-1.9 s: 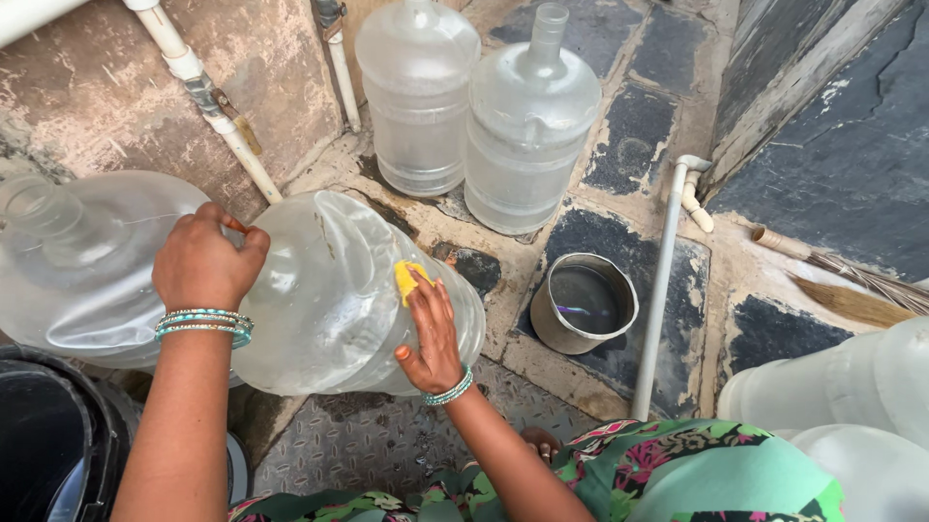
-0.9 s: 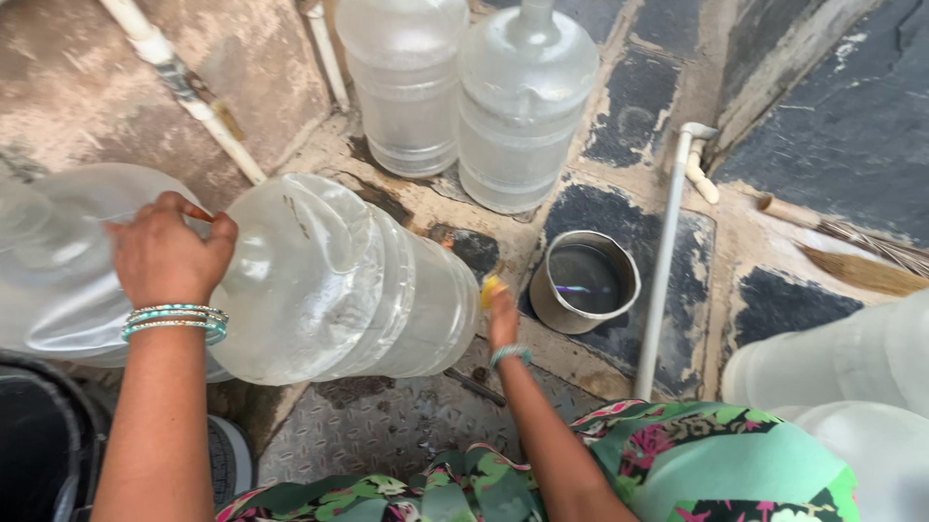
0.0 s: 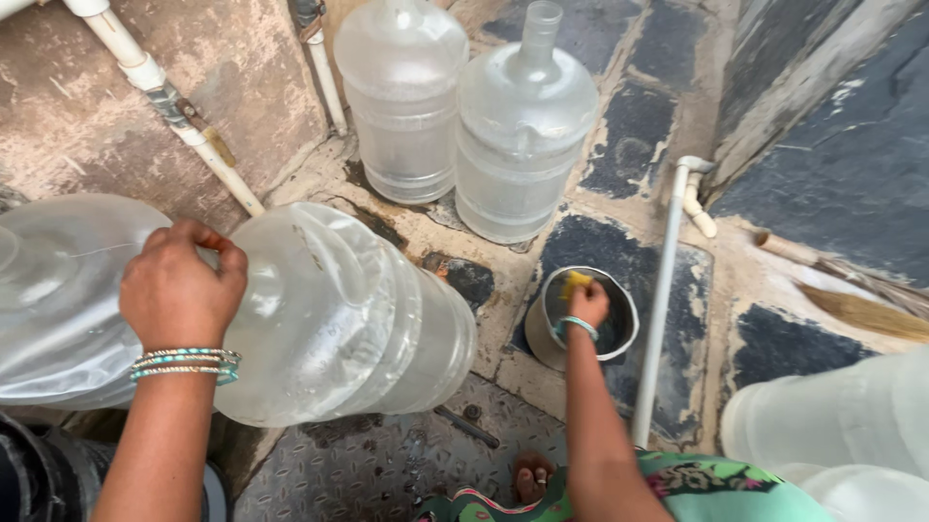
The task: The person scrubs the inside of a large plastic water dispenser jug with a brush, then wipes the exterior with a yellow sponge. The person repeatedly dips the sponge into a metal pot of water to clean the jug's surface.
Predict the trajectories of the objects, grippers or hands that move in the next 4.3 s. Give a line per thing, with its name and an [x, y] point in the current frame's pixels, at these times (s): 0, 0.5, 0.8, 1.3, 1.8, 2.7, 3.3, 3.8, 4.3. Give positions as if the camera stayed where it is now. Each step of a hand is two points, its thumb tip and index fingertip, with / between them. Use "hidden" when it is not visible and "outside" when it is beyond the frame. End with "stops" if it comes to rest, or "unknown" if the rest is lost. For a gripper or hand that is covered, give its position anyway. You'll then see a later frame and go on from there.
large clear plastic water jug: [338, 316] [335, 305] [331, 308] [333, 310] [322, 310] [324, 319] [333, 336] [352, 340] [348, 328]
yellow sponge: [576, 284] [400, 253] [415, 293] [352, 310] [445, 291] [444, 285] [456, 289] [467, 291] [465, 291]
left hand: [224, 248]/[215, 249] [229, 239]/[213, 236] [218, 245]/[201, 243] [238, 246]/[209, 242] [214, 250]/[188, 250] [218, 263]/[200, 263] [201, 279]/[184, 285] [229, 280]/[216, 278] [216, 261]/[202, 264]
right hand: [581, 270]/[585, 263] [401, 278]/[411, 256] [395, 338]/[416, 292] [333, 405]/[347, 332] [461, 294]/[442, 293] [463, 288]/[445, 288] [524, 315]/[464, 309] [477, 276]/[479, 274] [471, 290]/[460, 269]

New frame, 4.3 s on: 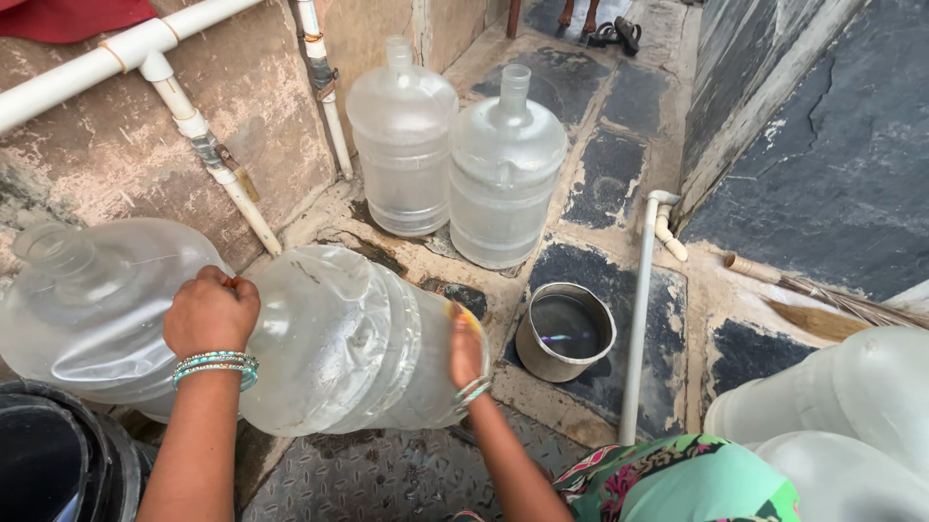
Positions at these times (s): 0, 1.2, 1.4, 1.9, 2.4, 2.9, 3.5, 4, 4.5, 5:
large clear plastic water jug: [353, 345] [346, 342] [348, 331] [348, 332] [350, 326] [353, 324] [362, 327] [367, 321] [374, 321] [376, 315]
yellow sponge: [459, 312] [472, 330] [463, 323] [464, 324] [391, 301] [438, 304] [428, 287] [413, 290] [424, 291] [432, 302]
left hand: [239, 284]/[226, 287] [268, 312]/[230, 279] [278, 296]/[236, 275] [278, 297]/[239, 279] [275, 291]/[230, 280] [285, 284]/[251, 272] [302, 292]/[271, 277] [313, 285]/[282, 269] [323, 282]/[297, 268] [332, 279]/[302, 265]
right hand: [463, 309]/[454, 294] [470, 333]/[474, 322] [451, 322]/[455, 306] [463, 347]/[465, 312] [392, 355]/[392, 293] [441, 327]/[437, 292] [446, 310]/[427, 275] [398, 327]/[416, 275] [418, 336]/[418, 277] [404, 337]/[436, 284]

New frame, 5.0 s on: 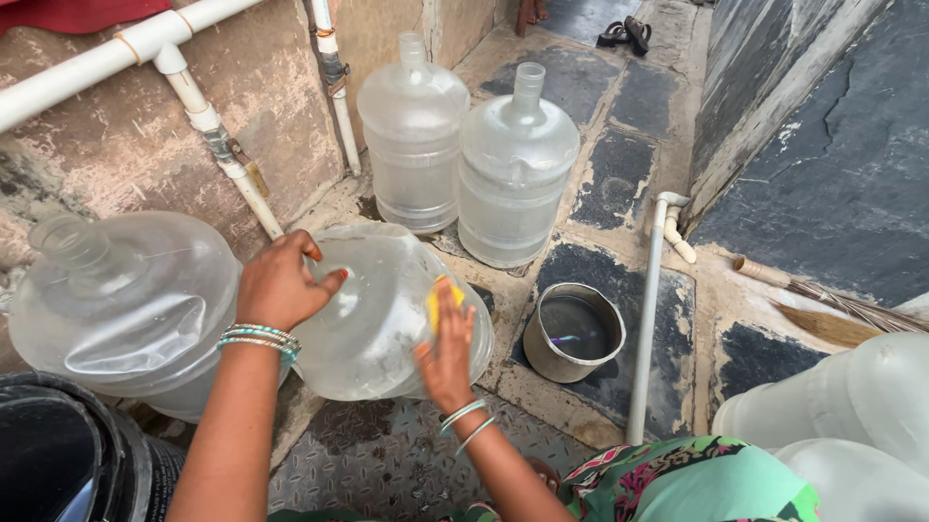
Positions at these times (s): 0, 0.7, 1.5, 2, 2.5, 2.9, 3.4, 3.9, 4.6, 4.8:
large clear plastic water jug: [386, 313] [385, 307] [383, 307] [382, 314] [368, 320] [355, 328] [349, 339] [348, 349] [350, 343] [348, 337]
yellow sponge: [443, 302] [438, 273] [326, 361] [422, 333] [418, 341] [470, 327] [433, 324] [407, 298] [489, 339] [462, 315]
left hand: [342, 276]/[312, 262] [352, 250]/[319, 249] [314, 246]/[302, 251] [315, 261]/[302, 259] [286, 273]/[275, 270] [255, 289]/[247, 287] [238, 309]/[228, 303] [224, 329]/[217, 324] [252, 311]/[244, 305] [253, 303]/[240, 298]
right hand: [415, 337]/[446, 283] [405, 298]/[445, 259] [314, 468]/[308, 361] [392, 381]/[422, 317] [385, 398]/[422, 326] [464, 335]/[473, 320] [429, 349]/[445, 315] [423, 334]/[410, 297] [499, 332]/[474, 326] [464, 318]/[464, 305]

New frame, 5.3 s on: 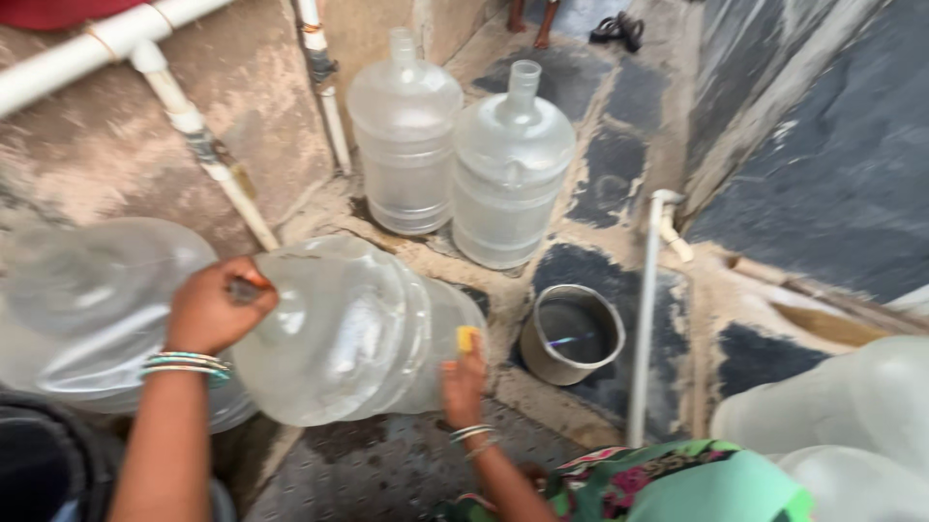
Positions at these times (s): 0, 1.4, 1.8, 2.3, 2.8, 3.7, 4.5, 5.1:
yellow sponge: [466, 339] [481, 330] [412, 310] [473, 326] [416, 308] [414, 320] [414, 318] [482, 326]
left hand: [272, 298]/[259, 289] [254, 295]/[239, 295] [268, 292]/[253, 292] [268, 290]/[253, 289] [270, 282]/[254, 285] [252, 293]/[238, 297] [251, 288]/[237, 292] [282, 283]/[268, 282]
right hand: [445, 359]/[465, 331] [477, 331]/[483, 320] [412, 362]/[411, 299] [468, 336]/[477, 316] [429, 346]/[422, 294] [392, 376]/[410, 312] [397, 371]/[414, 308] [492, 323]/[479, 311]

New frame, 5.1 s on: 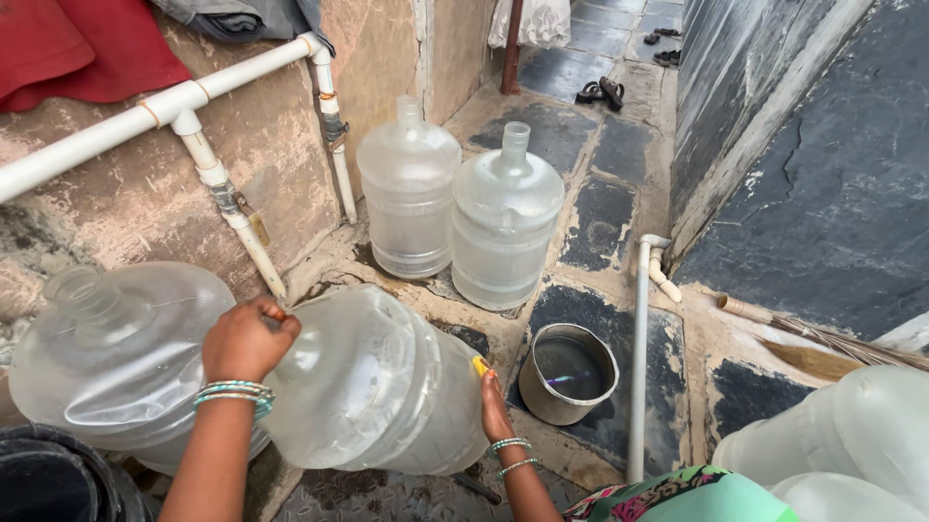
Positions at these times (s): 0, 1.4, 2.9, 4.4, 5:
large clear plastic water jug: [370, 383] [370, 384] [381, 380] [405, 370] [382, 378]
yellow sponge: [480, 367] [464, 354] [446, 341] [386, 323] [419, 322]
left hand: [292, 324]/[278, 323] [302, 331]/[288, 308] [313, 345]/[300, 310] [353, 307]/[323, 301] [312, 321]/[284, 314]
right hand: [490, 363]/[478, 353] [460, 366]/[465, 353] [448, 371]/[444, 332] [347, 372]/[366, 311] [409, 352]/[425, 312]

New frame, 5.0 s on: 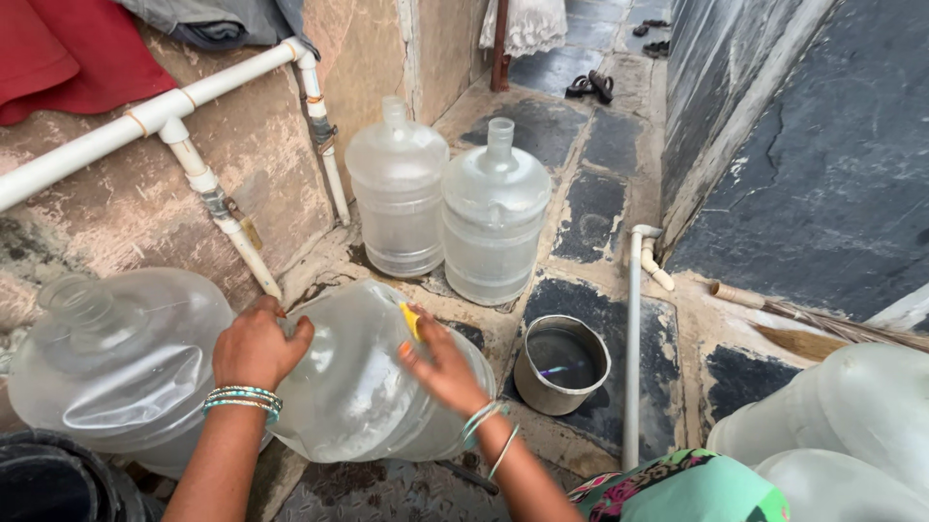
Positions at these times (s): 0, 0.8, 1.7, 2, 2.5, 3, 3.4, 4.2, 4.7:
large clear plastic water jug: [376, 376] [366, 380] [351, 379] [335, 394] [345, 379] [346, 382] [347, 370] [374, 356] [372, 359]
yellow sponge: [411, 319] [414, 345] [382, 372] [487, 388] [395, 388] [448, 364] [424, 370] [378, 295] [360, 290]
left hand: [305, 322]/[277, 315] [292, 330]/[268, 322] [248, 342]/[228, 340] [224, 356]/[207, 357] [230, 349]/[210, 353] [240, 344]/[221, 346] [249, 339]/[229, 339] [329, 316]/[287, 298] [326, 324]/[304, 293]
right hand: [401, 348]/[417, 309] [406, 379]/[420, 333] [363, 429]/[388, 368] [473, 391]/[492, 382] [372, 435]/[400, 383] [439, 377]/[454, 352] [400, 403]/[425, 359] [336, 370]/[365, 288] [325, 361]/[346, 289]

